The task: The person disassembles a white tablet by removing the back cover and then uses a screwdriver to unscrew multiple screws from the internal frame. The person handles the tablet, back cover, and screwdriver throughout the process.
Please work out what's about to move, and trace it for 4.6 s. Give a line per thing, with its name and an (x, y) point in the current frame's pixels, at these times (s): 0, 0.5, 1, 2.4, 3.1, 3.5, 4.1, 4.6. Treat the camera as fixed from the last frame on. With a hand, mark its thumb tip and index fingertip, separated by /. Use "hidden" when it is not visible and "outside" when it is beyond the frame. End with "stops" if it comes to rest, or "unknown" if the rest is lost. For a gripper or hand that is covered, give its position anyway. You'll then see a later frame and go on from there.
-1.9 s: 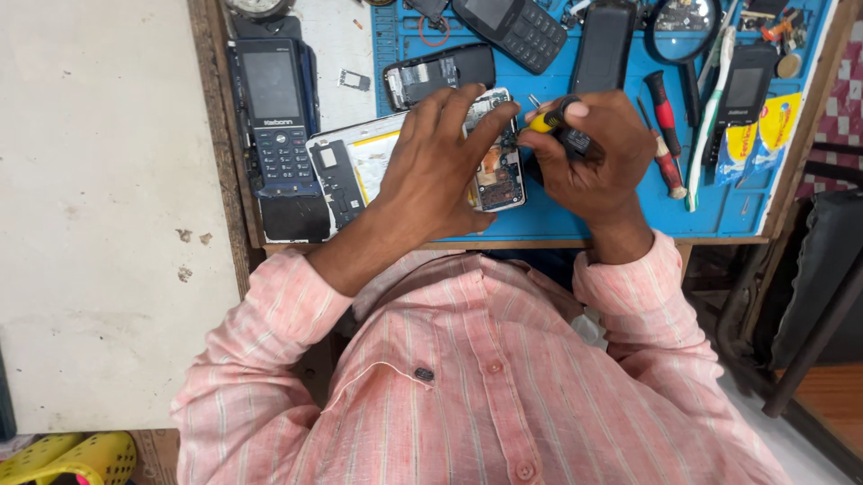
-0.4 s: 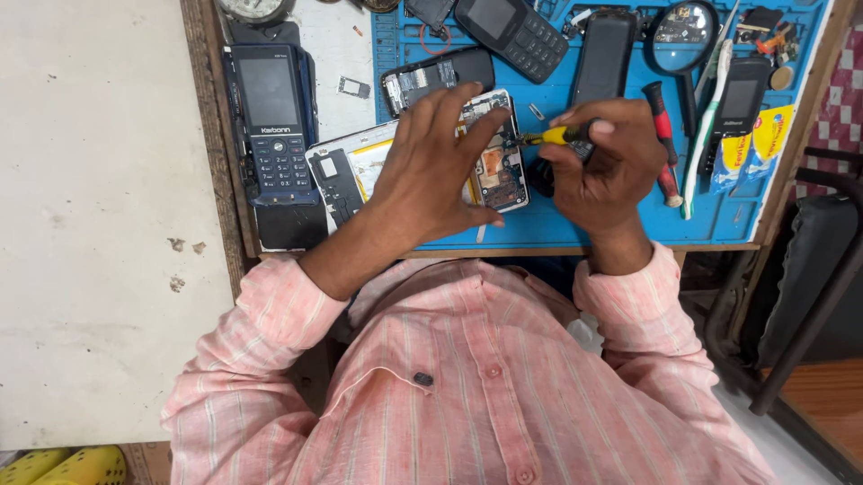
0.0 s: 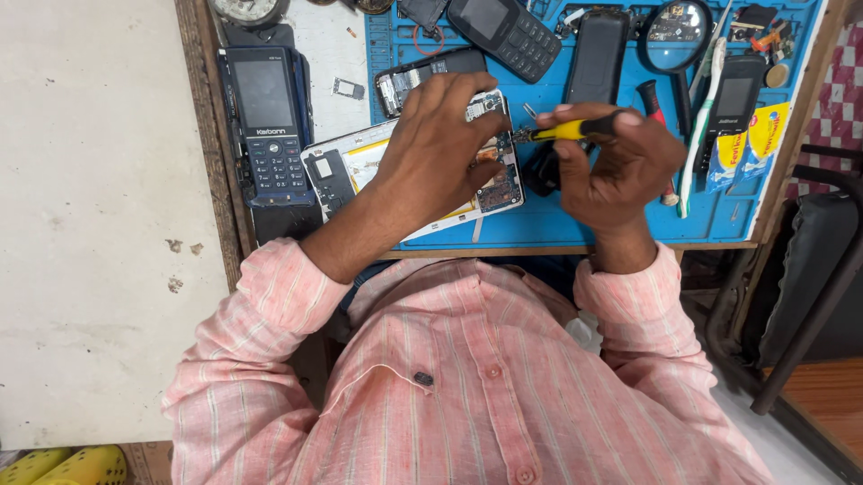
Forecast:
yellow and black screwdriver: (573, 129) (626, 129) (557, 150) (539, 147) (544, 148) (543, 136) (522, 151) (545, 137)
left hand: (501, 170)/(506, 126) (525, 128)/(526, 118) (475, 222)/(489, 109) (475, 219)/(484, 106) (480, 219)/(487, 94) (481, 222)/(488, 96) (474, 221)/(487, 124) (499, 169)/(504, 137)
right hand: (558, 149)/(622, 120) (605, 142)/(682, 124) (540, 165)/(595, 148) (520, 174)/(575, 141) (532, 162)/(589, 134) (530, 173)/(586, 127) (509, 162)/(555, 148) (533, 148)/(584, 126)

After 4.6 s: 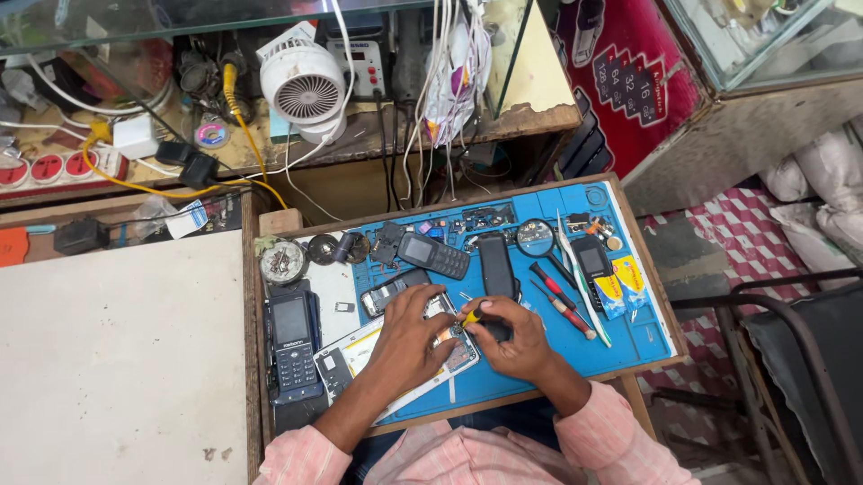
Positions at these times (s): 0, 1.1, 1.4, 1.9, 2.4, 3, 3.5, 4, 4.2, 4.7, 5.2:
yellow and black screwdriver: (472, 317) (467, 349) (466, 346) (451, 354) (450, 348) (447, 337) (447, 344) (455, 336) (448, 332) (447, 331) (454, 339)
opened white tablet: (396, 358) (383, 363) (389, 362) (389, 359) (386, 358) (392, 346) stops
left hand: (456, 346)/(453, 324) (437, 394)/(420, 314) (442, 399)/(416, 313) (442, 395)/(413, 304) (435, 389)/(412, 306) (441, 377)/(419, 300) (442, 373)/(422, 299) (443, 375)/(425, 300) (442, 374)/(426, 301) (443, 374)/(428, 298) (440, 356)/(435, 335)
right hand: (471, 326)/(487, 304) (462, 362)/(488, 340) (462, 360)/(481, 336) (454, 362)/(463, 343) (447, 360)/(452, 346) (445, 355)/(455, 340) (451, 345)/(452, 336) (447, 350)/(455, 333) (445, 350)/(456, 333) (446, 353)/(458, 330) (450, 348)/(464, 331)

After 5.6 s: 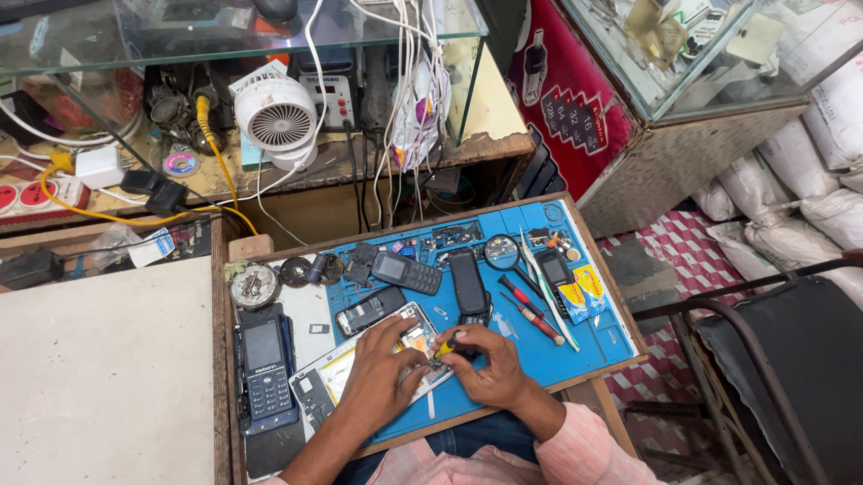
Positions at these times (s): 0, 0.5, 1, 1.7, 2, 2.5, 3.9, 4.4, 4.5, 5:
yellow and black screwdriver: (446, 348) (486, 336) (498, 353) (490, 361) (492, 357) (484, 358) (472, 378) (467, 373) (476, 373) (465, 376)
opened white tablet: (372, 372) (366, 392) (381, 375) (379, 382) (380, 383) (374, 369) (373, 388) stops
left hand: (425, 375)/(423, 366) (437, 347)/(435, 341) (433, 405)/(416, 323) (438, 405)/(415, 321) (438, 404)/(417, 322) (430, 405)/(418, 315) (437, 410)/(419, 323) stops
right hand: (445, 359)/(460, 334) (482, 348)/(506, 326) (496, 369)/(522, 345) (489, 368)/(515, 348) (490, 365)/(517, 346) (485, 369)/(504, 345) (468, 388)/(488, 371) (469, 393)/(486, 373) (468, 385)/(490, 364) (466, 385)/(480, 363)

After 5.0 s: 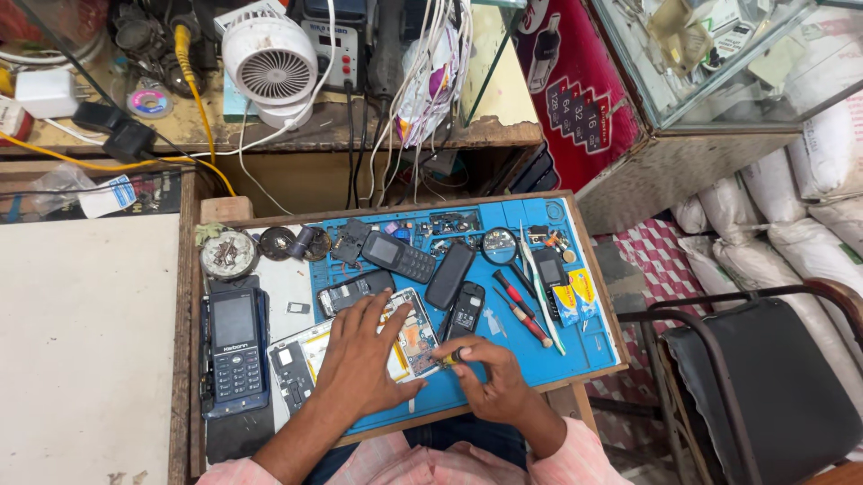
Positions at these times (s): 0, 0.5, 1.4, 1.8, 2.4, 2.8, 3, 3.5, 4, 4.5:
yellow and black screwdriver: (450, 358) (463, 349) (476, 343) (485, 326) (495, 318) (467, 288) (458, 281) (437, 283) (424, 292) (426, 293)
left hand: (419, 388)/(408, 301) (423, 387)/(409, 300) (430, 388)/(420, 313) (450, 353)/(445, 342) (415, 350)/(403, 301) (425, 400)/(399, 305) (424, 401)/(398, 306) (420, 405)/(399, 303) (417, 392)/(402, 311) (420, 399)/(401, 312)
right hand: (450, 367)/(467, 348) (455, 363)/(480, 342) (475, 354)/(496, 331) (483, 339)/(513, 317) (491, 325)/(523, 304) (463, 295)/(492, 273) (455, 288)/(482, 267) (432, 295)/(454, 272) (420, 307)/(439, 285) (416, 306)/(442, 288)

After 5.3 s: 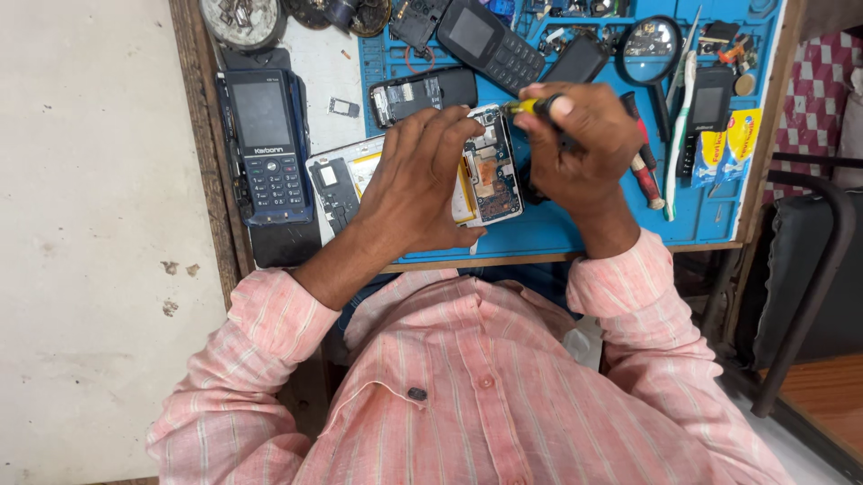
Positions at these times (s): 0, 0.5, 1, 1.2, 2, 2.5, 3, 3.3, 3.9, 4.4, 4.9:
yellow and black screwdriver: (533, 106) (533, 105) (532, 101) (528, 109) (527, 104) (538, 86) (533, 92) (564, 84) (606, 122) (628, 122) (502, 94)
left hand: (475, 234)/(478, 126) (477, 236)/(482, 130) (477, 237)/(482, 132) (478, 235)/(482, 131) (481, 237)/(481, 126) (480, 238)/(481, 118) (481, 242)/(480, 112) (483, 247)/(481, 108) (532, 147)/(532, 135) (483, 140)/(488, 103) (460, 251)/(444, 123)
right hand: (516, 116)/(565, 100) (516, 123)/(566, 102) (512, 116)/(560, 98) (523, 117)/(558, 109) (525, 109)/(566, 90) (521, 105)/(579, 78) (529, 108)/(574, 75) (561, 90)/(611, 70) (599, 132)/(664, 107) (620, 131)/(690, 107) (498, 109)/(543, 78)

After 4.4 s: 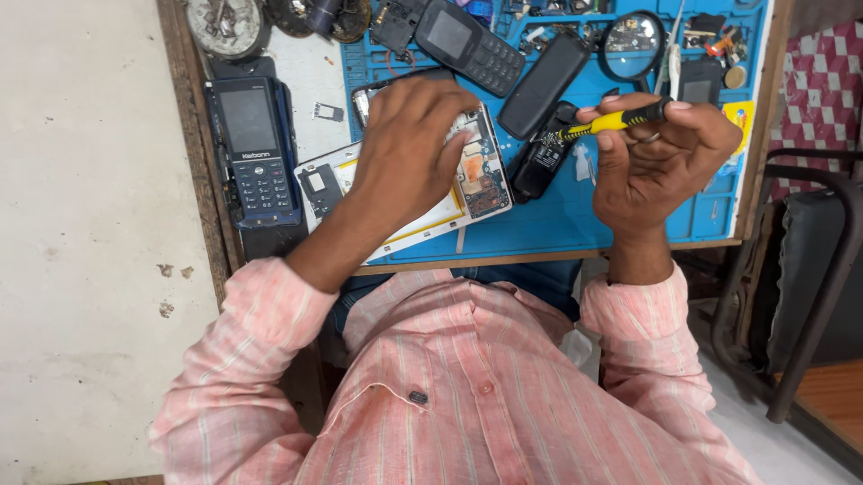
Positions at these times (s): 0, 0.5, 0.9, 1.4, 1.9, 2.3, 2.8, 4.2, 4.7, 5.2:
yellow and black screwdriver: (610, 123) (482, 97) (497, 90) (504, 91) (483, 112) (492, 99) (480, 94) (489, 95) (483, 89) (540, 109)
left hand: (468, 142)/(471, 106) (450, 253)/(426, 127) (447, 252)/(418, 124) (445, 253)/(417, 119) (447, 250)/(423, 119) (447, 251)/(424, 120) (445, 250)/(441, 145) (451, 243)/(459, 166) (451, 250)/(458, 167) (478, 147)/(480, 117)
right hand: (603, 131)/(671, 106) (479, 112)/(520, 80) (494, 100)/(541, 67) (498, 102)/(549, 69) (472, 125)/(514, 98) (475, 117)/(526, 87) (472, 118)/(522, 79) (474, 110)/(519, 76) (474, 117)/(517, 71) (536, 119)/(596, 92)

